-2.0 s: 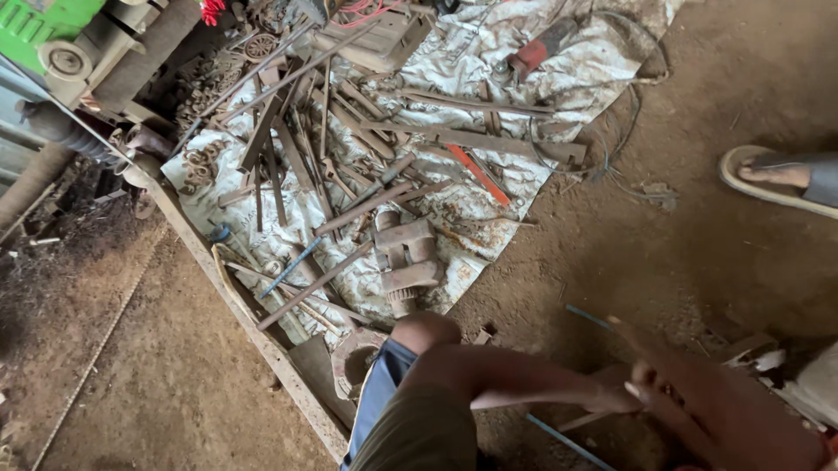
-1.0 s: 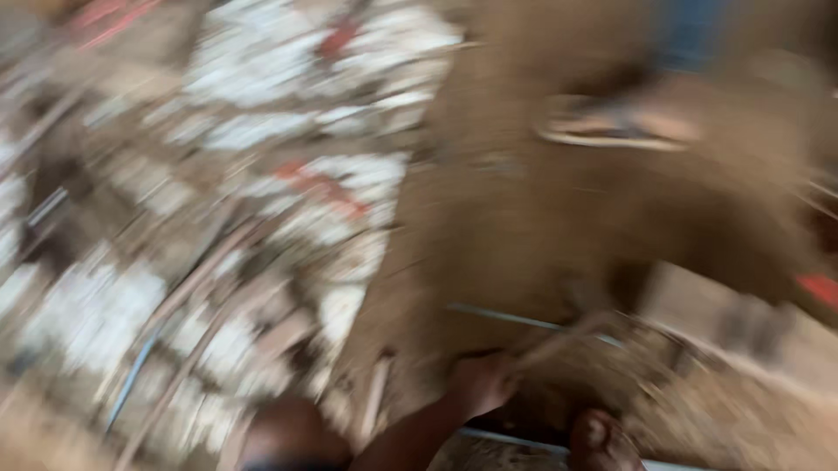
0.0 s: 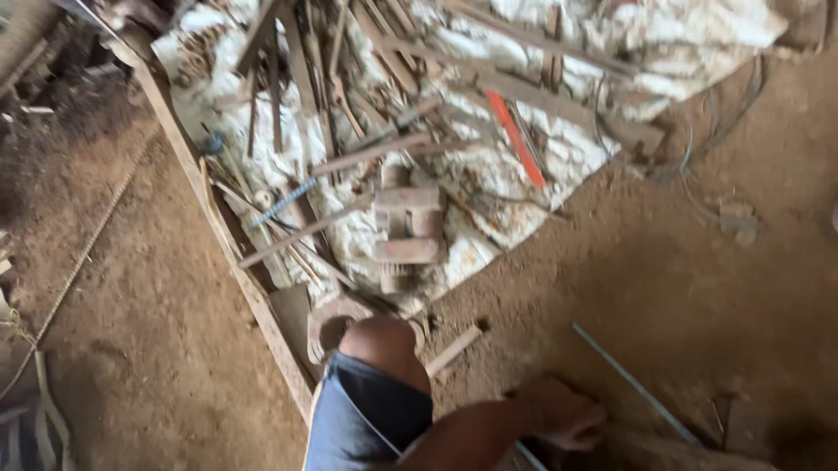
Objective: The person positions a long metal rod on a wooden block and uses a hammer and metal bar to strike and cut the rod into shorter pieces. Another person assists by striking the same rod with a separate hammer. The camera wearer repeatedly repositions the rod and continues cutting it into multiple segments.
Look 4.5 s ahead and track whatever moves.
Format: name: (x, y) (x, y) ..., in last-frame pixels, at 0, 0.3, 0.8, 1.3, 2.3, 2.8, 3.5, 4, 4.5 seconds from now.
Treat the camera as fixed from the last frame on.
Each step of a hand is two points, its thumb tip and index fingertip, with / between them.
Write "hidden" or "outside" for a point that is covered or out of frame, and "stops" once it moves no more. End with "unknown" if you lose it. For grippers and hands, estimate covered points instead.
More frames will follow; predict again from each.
chisel with long metal handle: (661, 449) (637, 437) (601, 470) outside outside outside outside outside outside
left hand: (593, 445)/(588, 424) (583, 443)/(588, 416) (538, 461)/(534, 438) outside/(509, 465) outside outside outside outside/(585, 468) outside
right hand: (601, 403)/(607, 385) (594, 385)/(603, 367) outside outside outside outside outside outside outside

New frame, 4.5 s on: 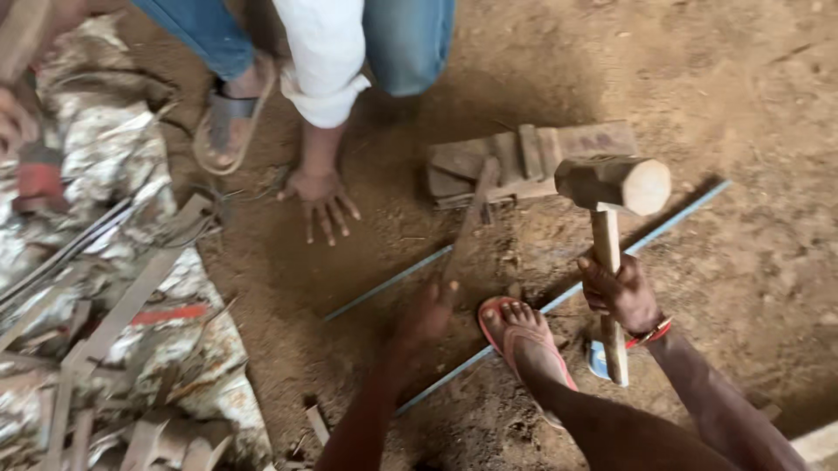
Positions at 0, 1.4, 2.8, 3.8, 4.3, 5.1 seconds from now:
chisel with long metal handle: (467, 229) (393, 220) (428, 209) (418, 207) (420, 196) (418, 198)
sledgehammer with short pale wooden handle: (608, 235) (582, 291) (606, 290) (545, 233) (513, 204) (559, 115)
left hand: (452, 282)/(446, 277) (402, 264)/(402, 290) (422, 259)/(435, 268) (407, 257)/(411, 277) (413, 241)/(412, 272) (415, 249)/(418, 280)
right hand: (593, 261)/(597, 266) (566, 313)/(563, 325) (608, 305)/(603, 317) (489, 316)/(508, 315) (503, 236)/(507, 246) (488, 133)/(503, 147)

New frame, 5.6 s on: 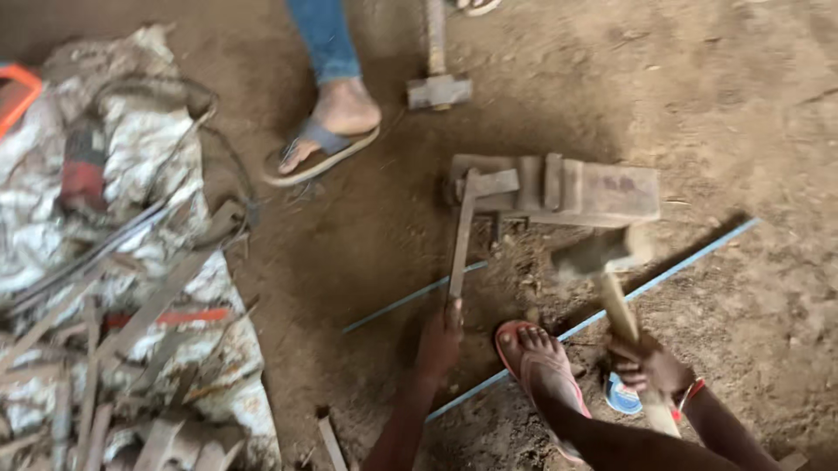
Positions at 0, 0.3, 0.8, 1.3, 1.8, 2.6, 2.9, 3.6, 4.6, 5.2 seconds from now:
chisel with long metal handle: (461, 246) (463, 261) (478, 278) (498, 251) (483, 326) (413, 353) (404, 385) outside (682, 280) (639, 258)
sledgehammer with short pale wooden handle: (619, 307) (639, 319) (625, 322) (611, 324) stops
rectangular ridged anvil block: (555, 188) (555, 188) (555, 188) (555, 188) (555, 188) (555, 188) (555, 188) (555, 188) (555, 188) (532, 192)
left hand: (457, 302)/(460, 324) (456, 323)/(455, 325) (465, 342)/(461, 339) (553, 342)/(518, 296) (403, 308)/(344, 271) (328, 323)/(309, 303) (299, 368)/(256, 330) (342, 341)/(348, 330) (493, 290)/(481, 276) (472, 157)/(458, 149)
right hand: (609, 339)/(614, 351) (621, 349)/(625, 356) (611, 356)/(636, 335) (506, 314)/(506, 310) (533, 365)/(507, 374) (496, 398)/(500, 422) (502, 437)/(512, 459) outside (675, 288)/(701, 313) (659, 290)/(662, 312)

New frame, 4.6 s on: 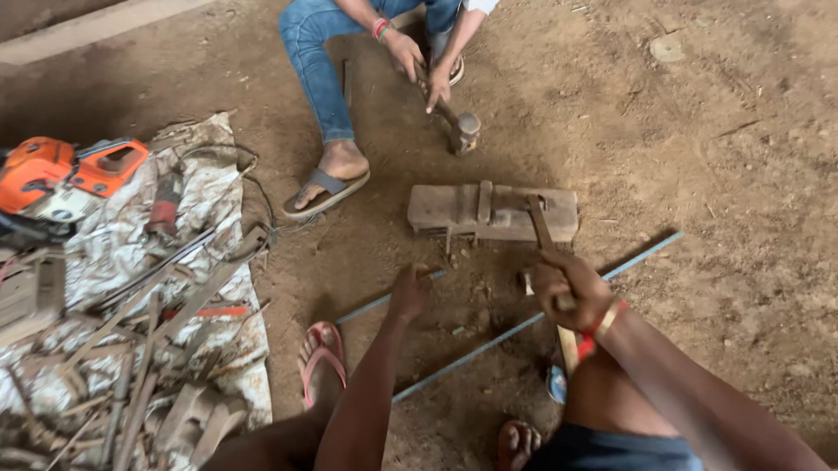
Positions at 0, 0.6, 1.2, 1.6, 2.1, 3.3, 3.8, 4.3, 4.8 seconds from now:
chisel with long metal handle: (545, 245) (512, 230) (520, 258) (515, 244) (517, 247) (518, 248) (527, 257) (517, 268) (503, 267)
rectangular ridged anvil block: (492, 212) (486, 209) (484, 234) (481, 223) (477, 226) (474, 234) stops
short blue-grey metal rod: (384, 300) (384, 300) (384, 300) (384, 300) (384, 300) (375, 292) (402, 239) (426, 242) (421, 230)
left hand: (431, 271)/(424, 262) (423, 178)/(416, 174) (411, 219)/(407, 212) (413, 204)/(403, 199) (405, 214)/(396, 209) (355, 297)/(362, 282) (370, 258)/(367, 265) (400, 258)/(398, 251) (396, 243)/(394, 236)
right hand: (544, 253)/(557, 268) (528, 253)/(524, 265) (536, 295)/(541, 311) (527, 286)/(527, 295) (530, 291)/(539, 304) (513, 274)/(521, 285) (515, 278)/(528, 289) (518, 295)/(520, 311) (511, 305)/(509, 319)

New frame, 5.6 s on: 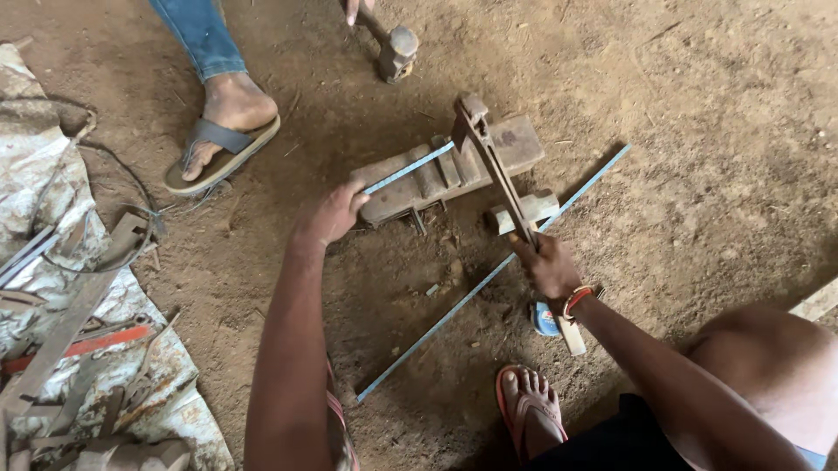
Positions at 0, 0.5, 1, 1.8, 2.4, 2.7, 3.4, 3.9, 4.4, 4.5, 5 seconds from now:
chisel with long metal handle: (501, 181) (505, 177) (497, 182) (487, 186) (479, 191) (479, 188) (480, 187) (507, 191) (506, 175) (496, 183) (485, 184)
left hand: (364, 197)/(363, 185) (361, 194)/(354, 190) (359, 190)/(353, 184) (354, 188)/(347, 187) (315, 198)/(314, 194) stops
right hand: (517, 241)/(520, 257) (506, 236)/(510, 261) (503, 239)/(510, 263) (495, 242)/(499, 267) (482, 249)/(499, 267) (485, 250)/(499, 275) (485, 252)/(496, 276) (497, 247)/(501, 266) (505, 241)/(508, 265) (500, 244)/(503, 266) (487, 245)/(497, 273)

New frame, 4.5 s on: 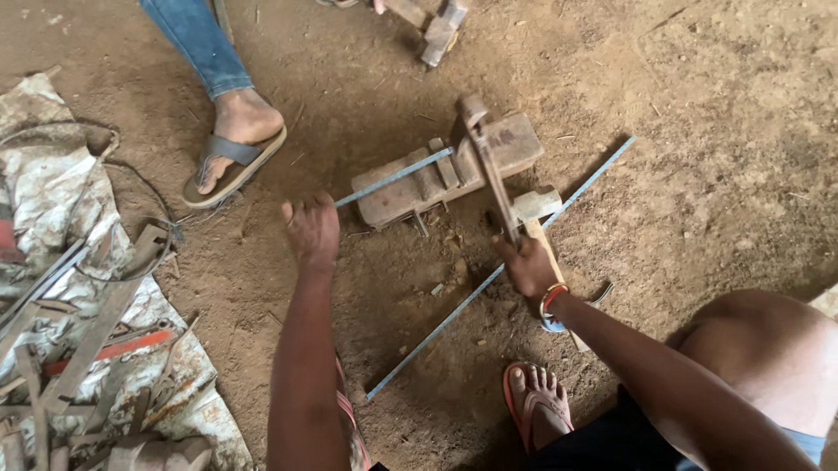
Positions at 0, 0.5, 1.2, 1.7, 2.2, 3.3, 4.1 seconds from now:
chisel with long metal handle: (492, 179) (483, 181) (479, 187) (480, 190) (486, 180) (479, 188) (441, 214)
right hand: (498, 239)/(503, 261) (486, 241)/(498, 268) (481, 248)/(499, 275) (485, 249)/(497, 273) (490, 240)/(497, 265) (482, 248)/(498, 275) (469, 262)/(474, 279)

